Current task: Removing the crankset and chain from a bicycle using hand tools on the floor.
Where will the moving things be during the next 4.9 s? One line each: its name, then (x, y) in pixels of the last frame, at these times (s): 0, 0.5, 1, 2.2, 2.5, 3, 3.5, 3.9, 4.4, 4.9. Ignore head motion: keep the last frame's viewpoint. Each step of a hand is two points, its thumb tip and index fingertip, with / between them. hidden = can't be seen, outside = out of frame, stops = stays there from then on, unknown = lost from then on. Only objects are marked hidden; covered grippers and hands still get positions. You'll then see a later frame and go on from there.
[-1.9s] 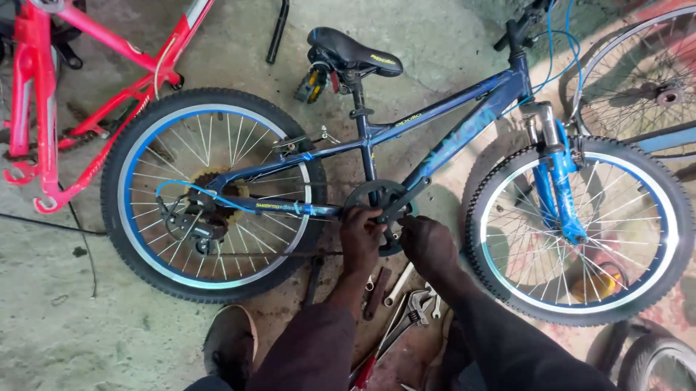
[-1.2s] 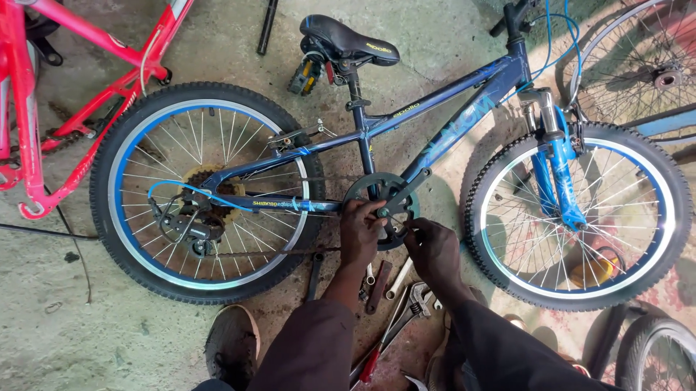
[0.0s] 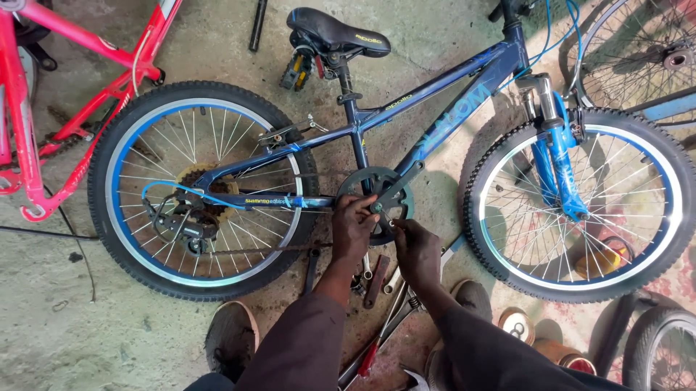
metal socket wrench: (357, 283) (357, 283) (357, 283) (357, 283) (358, 283) (368, 271) (394, 237) (389, 225) stops
small thin screwdriver: (389, 224) (387, 212) (375, 199) hidden hidden hidden hidden hidden hidden hidden
left hand: (378, 215)/(375, 195) (376, 213)/(374, 194) (372, 210)/(374, 196) (353, 268)/(358, 261) (344, 276)/(346, 262) (367, 282)/(360, 263) (409, 250)/(392, 224) (386, 226)/(384, 209) (399, 226)/(377, 203) (340, 191)/(346, 180)
right hand: (396, 228)/(392, 223) (391, 217)/(387, 219) (375, 200)/(377, 218) (365, 264)/(364, 277) (371, 256)/(363, 265) (391, 275)/(375, 283) (407, 252)/(391, 252) (393, 229)/(385, 246) (390, 232)/(381, 257) (396, 232)/(378, 256)

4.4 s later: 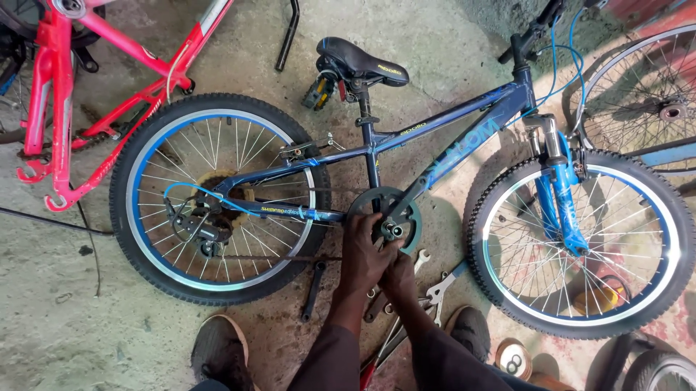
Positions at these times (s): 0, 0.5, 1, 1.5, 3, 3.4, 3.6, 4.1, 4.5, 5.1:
left hand: (401, 237)/(382, 215) (348, 201)/(355, 191) (428, 188)/(428, 186) (417, 185)/(420, 183) (384, 254)/(374, 267) (378, 232)/(356, 245) (379, 239)/(360, 253) (383, 255)/(378, 266) (382, 269)/(398, 269) (394, 278)/(407, 283)
right hand: (391, 245)/(380, 268) (397, 245)/(378, 268) (394, 238)/(380, 267) (391, 238)/(388, 265) (399, 225)/(417, 206) (402, 237)/(416, 233) (401, 240)/(413, 231) (392, 258)/(393, 262) (389, 251)/(399, 242) (411, 252)/(412, 265)

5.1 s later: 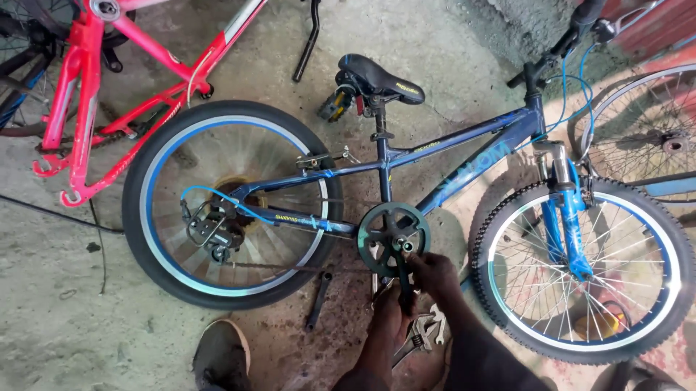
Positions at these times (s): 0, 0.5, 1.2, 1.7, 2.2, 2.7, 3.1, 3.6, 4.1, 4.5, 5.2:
black crankset (chainring with crank arm): (393, 238) (388, 243) (387, 235) (378, 237) (390, 241) (397, 246) (397, 245) (389, 245) stops
metal socket wrench: (408, 248) (404, 251) (410, 241) (391, 247) (407, 245) (405, 248) (405, 251) (403, 254) (407, 247) (405, 247) (401, 246)
blue-rimmed rear wheel with sprockets: (232, 204) (230, 212) (240, 202) (220, 211) (236, 209) (245, 214) (246, 217) (233, 220) (238, 213) (239, 212) (232, 216)
left hand: (395, 286)/(407, 291) (337, 219)/(332, 223) (438, 207)/(427, 216) (380, 269)/(386, 269) (333, 261)/(342, 264) (448, 177)/(408, 170) (427, 232)/(423, 227) (405, 267)/(431, 263) (330, 246)/(338, 252) (435, 191)/(415, 180) (399, 280)/(416, 276)
right hand: (413, 260)/(413, 273) (409, 246)/(441, 249) (413, 240)/(446, 226) (402, 259)/(416, 277) (415, 244)/(446, 247) (410, 242)/(451, 218) (420, 238)/(438, 220) (415, 257)/(432, 277) (414, 245)/(445, 246) (425, 239)/(449, 208) (413, 240)/(443, 244)

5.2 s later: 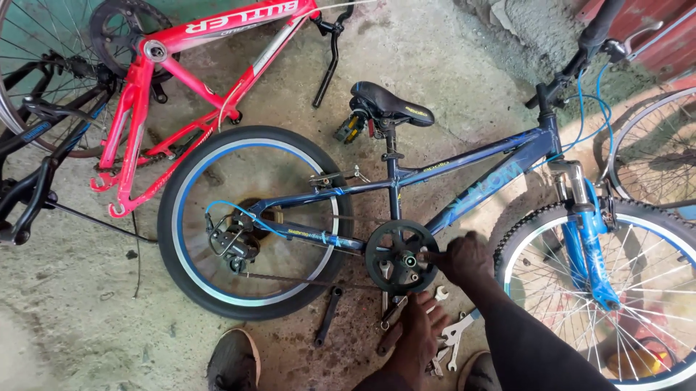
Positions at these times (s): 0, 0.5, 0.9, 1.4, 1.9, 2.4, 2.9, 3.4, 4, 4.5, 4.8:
left hand: (410, 294)/(428, 292) (390, 285)/(420, 283) (401, 299)/(431, 302) (382, 190)/(363, 205) (422, 238)/(424, 236) (408, 292)/(438, 292) (336, 245)/(337, 253) (502, 235)/(465, 234) (401, 285)/(432, 293) (378, 300)/(388, 305) (348, 216)/(341, 224)
right hand: (424, 255)/(455, 262) (424, 267)/(450, 282) (428, 268)/(448, 279) (414, 256)/(458, 231) (431, 256)/(450, 239) (418, 276)/(444, 300) (430, 273)/(455, 264) (436, 250)/(455, 244) (417, 276)/(437, 299) (421, 276)/(452, 298) (420, 259)/(457, 243)

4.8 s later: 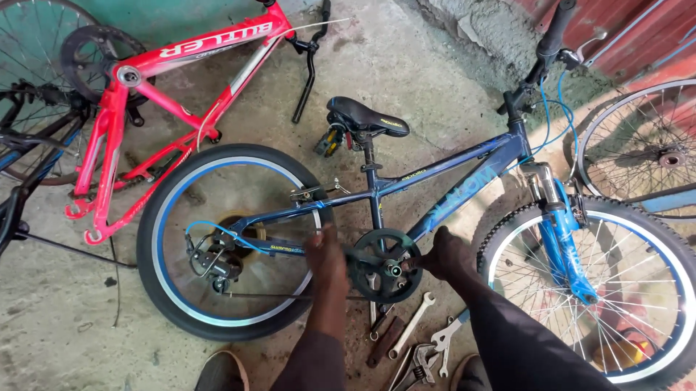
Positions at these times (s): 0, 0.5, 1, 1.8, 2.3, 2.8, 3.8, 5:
blue-rimmed rear wheel with sprockets: (236, 242) (231, 239) (238, 241) (229, 239) (231, 234) (240, 233) (233, 231) (246, 219)
left hand: (330, 230)/(323, 238) (375, 223)/(380, 222) (386, 300)/(400, 311) (362, 211)/(347, 218) (424, 249)/(420, 241) (394, 298)/(402, 305) (392, 295)/(383, 303) (367, 275)/(365, 277)
right hand: (403, 266)/(437, 248) (406, 265)/(428, 225) (396, 285)/(395, 316) (404, 260)/(437, 229) (426, 269)/(441, 262) (408, 282)/(423, 315) (383, 275)/(404, 267) (381, 264)/(392, 258)

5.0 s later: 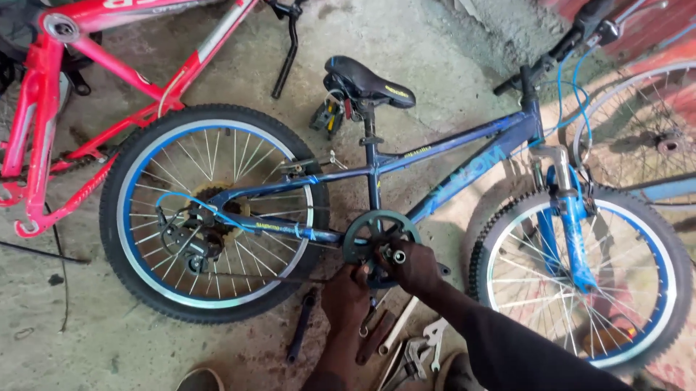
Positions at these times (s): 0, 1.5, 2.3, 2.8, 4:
metal socket wrench: (398, 257) (391, 265) (386, 265) (413, 256) (440, 280)
left hand: (361, 270)/(359, 273) (372, 280)/(356, 287) (392, 260)/(392, 257) (407, 260)/(412, 245) (377, 248)/(375, 242)
right hand: (378, 257)/(389, 251) (383, 275)/(389, 257) (407, 204)/(409, 186) (444, 236)/(445, 239) (432, 288)/(421, 287)

